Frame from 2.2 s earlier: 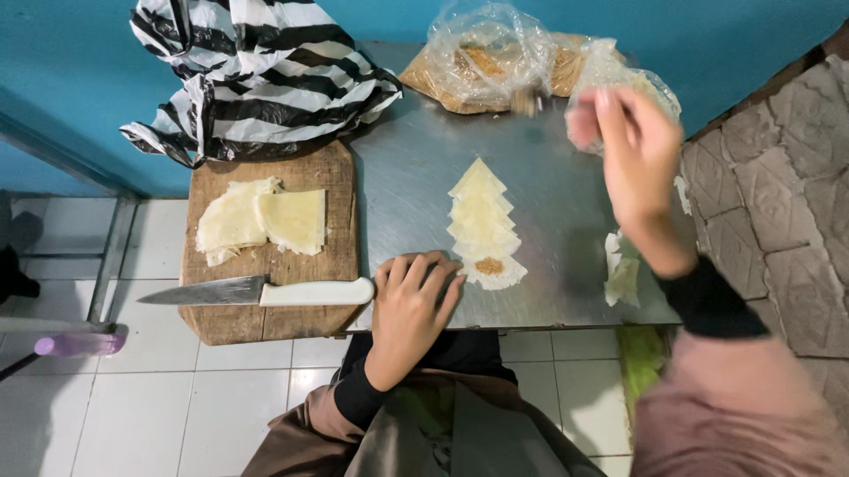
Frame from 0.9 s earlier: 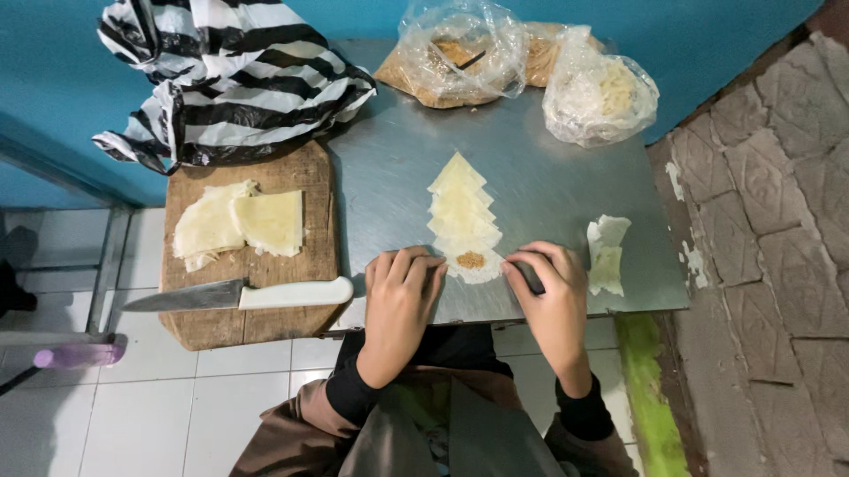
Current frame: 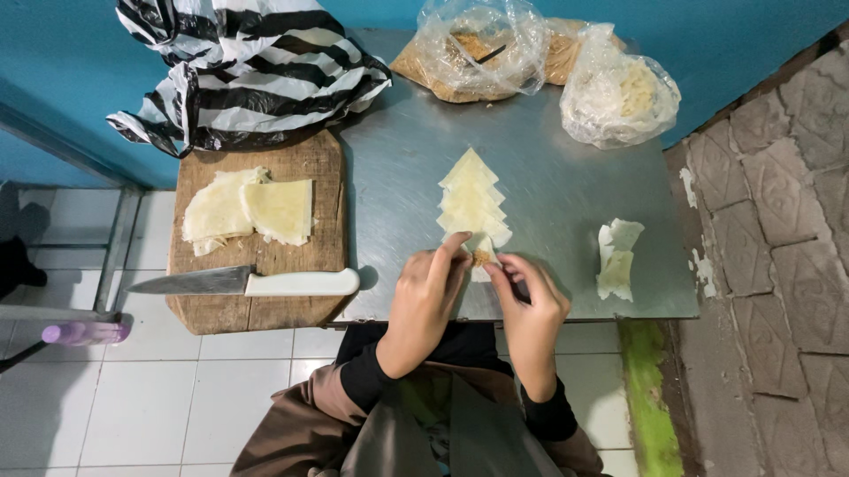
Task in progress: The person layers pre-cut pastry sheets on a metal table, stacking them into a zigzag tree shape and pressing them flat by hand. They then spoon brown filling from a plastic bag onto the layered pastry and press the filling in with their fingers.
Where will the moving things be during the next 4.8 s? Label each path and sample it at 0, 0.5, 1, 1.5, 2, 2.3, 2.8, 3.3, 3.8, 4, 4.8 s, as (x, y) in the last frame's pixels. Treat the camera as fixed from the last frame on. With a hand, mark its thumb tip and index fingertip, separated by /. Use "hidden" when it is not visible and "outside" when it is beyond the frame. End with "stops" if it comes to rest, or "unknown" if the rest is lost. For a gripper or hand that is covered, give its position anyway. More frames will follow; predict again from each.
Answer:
left hand: (467, 266)/(465, 235) (473, 273)/(464, 229) (471, 275)/(469, 231) (467, 289)/(476, 258) (467, 288)/(476, 259) (480, 288)/(472, 263) (477, 261)/(470, 256) (475, 258)/(476, 249) (471, 268)/(467, 260) (470, 262)/(463, 253) (469, 253)/(469, 244)
right hand: (492, 266)/(503, 254) (493, 267)/(494, 254) (487, 273)/(489, 255) (494, 281)/(482, 254) (515, 289)/(493, 271) (504, 279)/(495, 264) (497, 268)/(489, 254) (500, 277)/(489, 261) (496, 268)/(493, 256) (493, 262)/(493, 251) (498, 254)/(495, 242)

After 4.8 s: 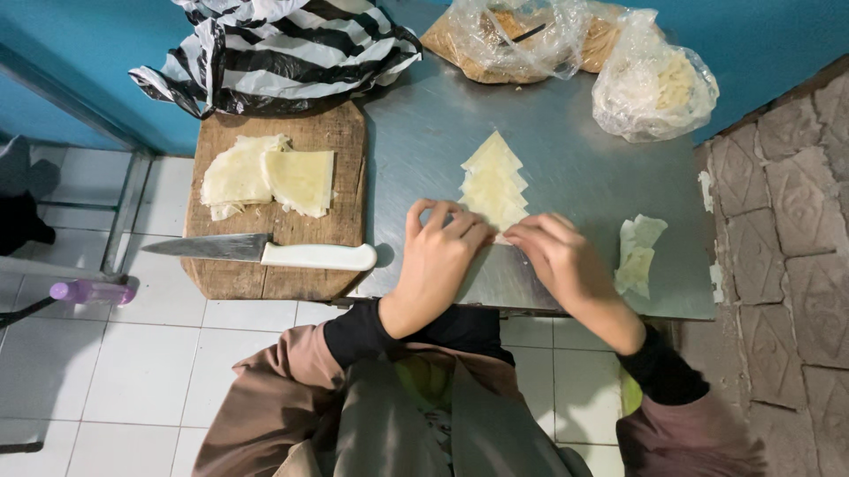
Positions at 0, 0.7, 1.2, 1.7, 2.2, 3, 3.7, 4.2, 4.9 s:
pastry sheet with brown filling: (499, 236) (498, 230) (498, 226) (495, 228) (492, 217) (494, 211) (494, 191) (495, 198) (496, 188)
left hand: (484, 240)/(485, 230) (489, 235)/(478, 228) (492, 223)/(475, 219) (487, 236)/(479, 223) (481, 221)/(475, 213) (483, 216)/(480, 206) (481, 198)/(474, 191) (480, 206)/(477, 195) (481, 210)/(471, 189)
right hand: (514, 243)/(511, 231) (507, 234)/(506, 224) (508, 224)/(503, 213) (504, 234)/(502, 219) (498, 221)/(494, 211) (498, 223)/(501, 211) (505, 202)/(498, 190) (509, 210)/(497, 192) (505, 198)/(501, 186)

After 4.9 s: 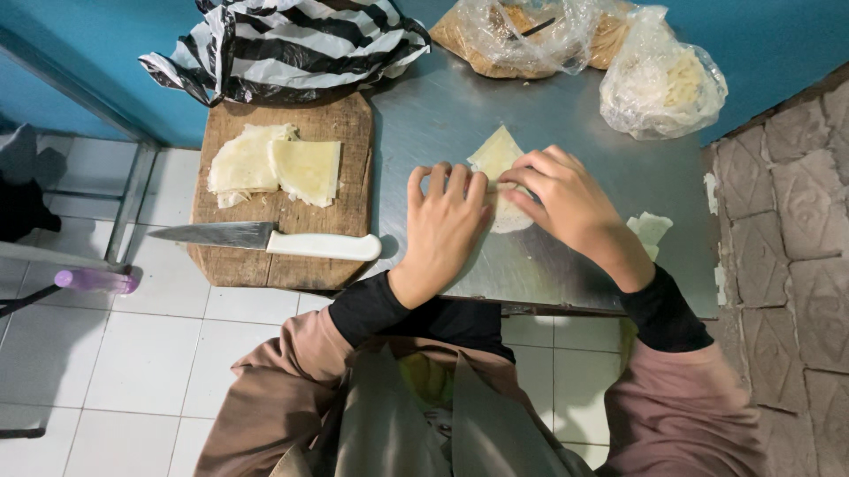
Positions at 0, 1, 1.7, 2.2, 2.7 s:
pastry sheet with brown filling: (501, 184) (613, 384) hidden hidden hidden
left hand: (486, 206)/(476, 184) (475, 197)/(467, 191) (465, 194)/(455, 189) (458, 214)/(451, 205) (465, 227)/(458, 214)
right hand: (510, 194)/(506, 182) (611, 376)/(606, 360) (517, 273)/(522, 262) (593, 376)/(581, 354) (557, 69)/(573, 34)

